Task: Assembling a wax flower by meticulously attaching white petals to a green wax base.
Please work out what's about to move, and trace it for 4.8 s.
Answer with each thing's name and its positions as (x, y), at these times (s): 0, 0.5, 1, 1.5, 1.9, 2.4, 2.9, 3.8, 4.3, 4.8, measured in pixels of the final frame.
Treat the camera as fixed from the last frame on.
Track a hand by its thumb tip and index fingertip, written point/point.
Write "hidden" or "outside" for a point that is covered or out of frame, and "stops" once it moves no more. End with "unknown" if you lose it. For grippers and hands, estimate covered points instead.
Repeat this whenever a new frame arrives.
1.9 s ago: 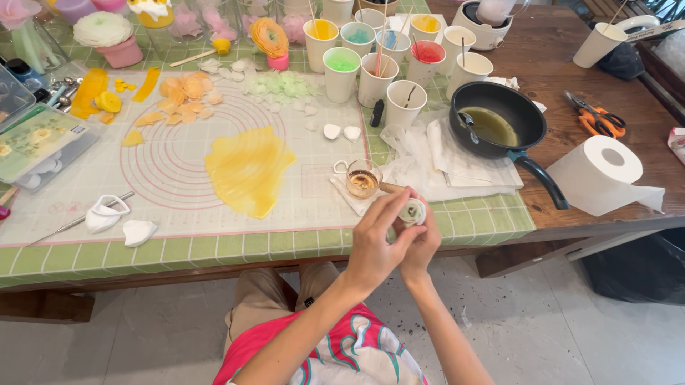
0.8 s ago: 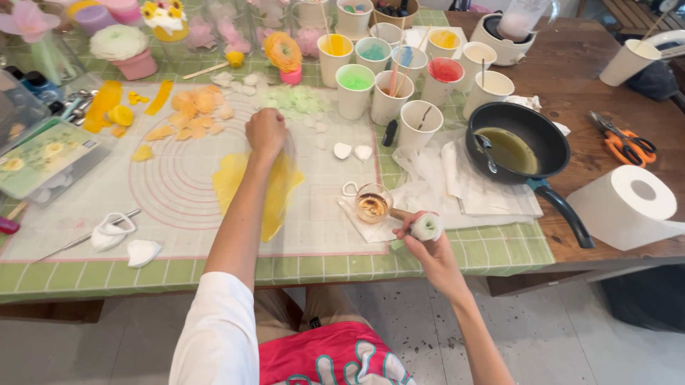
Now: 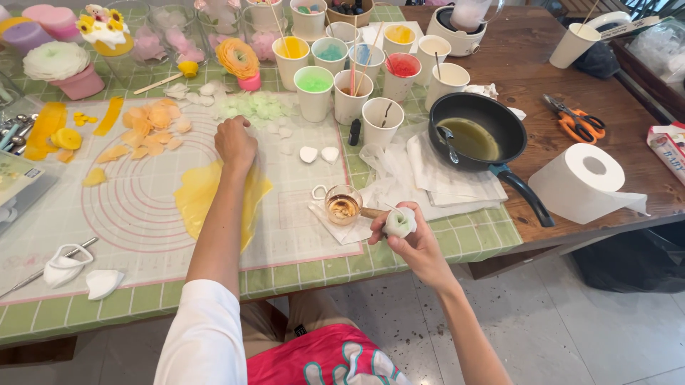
white and green wax flower: (400, 221) (401, 217) (397, 218) (402, 229) (403, 235) (410, 228) (412, 214) (428, 208) (407, 212) (402, 227)
white wax petal: hidden hidden (380, 188) (389, 207) (391, 215) (371, 215) (383, 244) (329, 183) (325, 175) (341, 196)
left hand: (244, 137)/(247, 125) (247, 124)/(245, 122) (373, 186)/(368, 179) (382, 204)/(376, 200) (383, 211)/(378, 206) (361, 210)/(356, 209) (378, 245)/(373, 245) (330, 174)/(328, 171) (332, 177)/(330, 175) (332, 189)/(333, 191)
right hand: (389, 238)/(390, 212) (398, 232)/(391, 212) (395, 233)/(392, 211) (403, 245)/(400, 221) (403, 250)/(403, 230) (408, 247)/(422, 216) (414, 227)/(420, 212) (420, 217)/(423, 191) (400, 228)/(397, 203) (390, 243)/(401, 211)

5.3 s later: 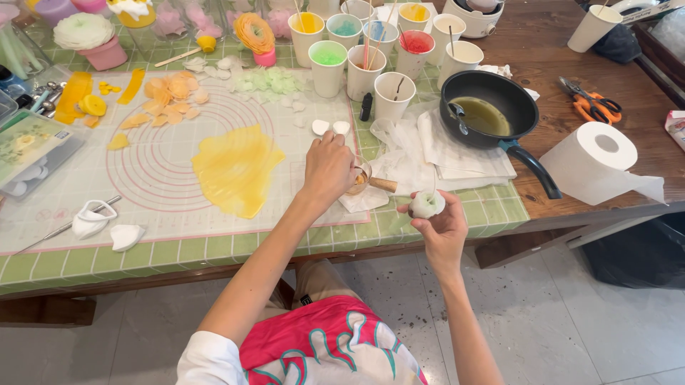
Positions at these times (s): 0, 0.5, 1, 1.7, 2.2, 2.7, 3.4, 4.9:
white and green wax flower: (428, 203) (418, 202) (406, 208) (404, 207) (396, 201) (388, 206) (390, 207) (429, 145)
left hand: (349, 169)/(349, 167) (344, 167)/(343, 164) (371, 158)/(372, 156) (394, 191)/(394, 189) (383, 188)/(390, 183) (381, 193)/(387, 188) (383, 195)/(385, 191) (247, 92)/(248, 87)
right hand: (413, 219)/(429, 191) (406, 217)/(420, 189) (394, 223)/(417, 185) (390, 222)/(408, 181) (384, 218)/(394, 188) (377, 223)/(387, 194) (377, 225)/(387, 193) (412, 155)/(420, 134)

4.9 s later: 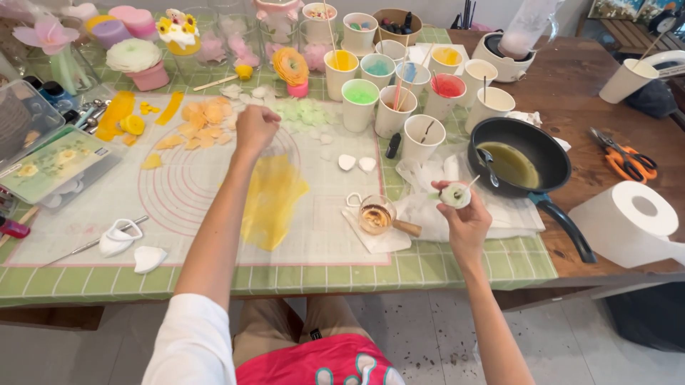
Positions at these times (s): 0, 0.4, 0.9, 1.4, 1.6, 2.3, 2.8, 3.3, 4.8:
white and green wax flower: (456, 195) (451, 198) (454, 202) (484, 214) (477, 220) (439, 238) (440, 238) (440, 239) (432, 245)
white wax petal: (325, 153) (328, 154) (348, 175) (377, 205) (366, 186) hidden hidden (384, 202) (438, 242)
left hand: (276, 124)/(278, 119) (329, 158)/(322, 153) (367, 169)/(366, 166) (374, 200)/(370, 199) (370, 190)/(369, 188) (366, 200)/(367, 198) (363, 203)/(367, 200) (372, 192)/(378, 191) (432, 231)/(439, 227)
right hand: (437, 203)/(447, 183) (437, 208)/(454, 179) (437, 212)/(455, 185) (498, 224)/(470, 201) (490, 230)/(465, 208) (429, 252)/(439, 228) (429, 252)/(438, 230) (428, 253)/(444, 225) (420, 258)/(437, 223)

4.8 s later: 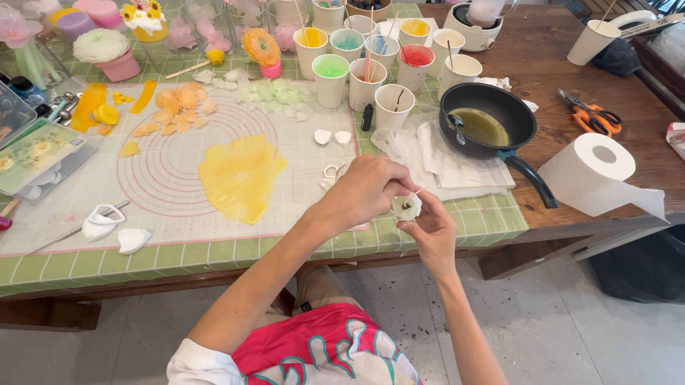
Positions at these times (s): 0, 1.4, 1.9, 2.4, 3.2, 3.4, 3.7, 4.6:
white and green wax flower: (407, 206) (419, 202) (425, 192) (425, 184) (422, 201) (422, 202) (419, 204) (415, 204)
white wax petal: (302, 117) (302, 117) (305, 117) (307, 118) hidden hidden hidden (359, 173)
left hand: (403, 191)/(410, 187) (385, 168)/(389, 163) (298, 117)/(298, 115) (303, 118)/(306, 115) (353, 171)/(352, 172) (350, 174)/(352, 173) (345, 174)/(345, 176) (349, 172)/(351, 173)
right hand: (397, 222)/(411, 187) (410, 214)/(419, 189) (418, 209)/(418, 190) (434, 193)/(413, 184) (411, 215)/(418, 194) (412, 217)/(418, 197) (407, 220)/(423, 186) (404, 220)/(416, 190)

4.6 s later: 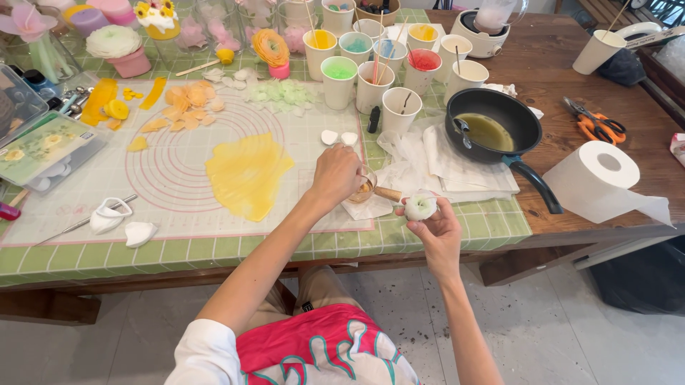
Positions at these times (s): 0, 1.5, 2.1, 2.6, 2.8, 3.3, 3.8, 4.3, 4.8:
white wax petal: (364, 174) (405, 196) (404, 198) (404, 197) (401, 196) (399, 199) hidden hidden hidden
left hand: (354, 173)/(355, 174) (404, 193)/(404, 190) (401, 196)/(403, 193) (398, 196)/(401, 194) (398, 193)/(401, 191) (396, 195)/(397, 193) (411, 210)/(407, 173) (424, 215)/(412, 171) (374, 179)/(368, 147)
right hand: (408, 222)/(421, 193) (397, 225)/(404, 197) (398, 223)/(403, 202) (398, 224)/(405, 198) (396, 225)/(401, 204) (395, 225)/(400, 206) (402, 214)/(415, 193) (406, 210)/(420, 190) (405, 210)/(419, 190)

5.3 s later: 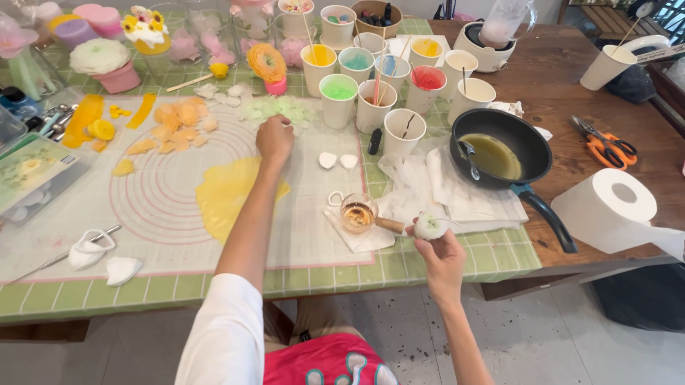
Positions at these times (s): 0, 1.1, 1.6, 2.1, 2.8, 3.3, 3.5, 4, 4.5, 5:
white and green wax flower: (430, 225) (423, 238) (419, 240) (419, 240) (415, 243) (414, 244) stops
white wax petal: hidden (368, 201) (365, 198) (362, 195) (387, 213) (407, 235) (410, 236) stops
left hand: (290, 128)/(288, 123) (360, 203)/(357, 201) (348, 201)/(351, 200) (355, 194)/(356, 194) (406, 217)/(405, 211) (411, 234)/(412, 229) (412, 236)/(414, 228) (411, 237)/(412, 230) (409, 241)/(415, 238) (419, 234)/(416, 231)
right hand: (416, 239)/(421, 219) (417, 252)/(416, 230) (414, 256)/(420, 228) (411, 256)/(417, 232) (406, 261)/(423, 217) (404, 262)/(419, 219) (404, 261)/(416, 225) (407, 260)/(417, 228) (403, 262)/(407, 242) (404, 262)/(410, 234)

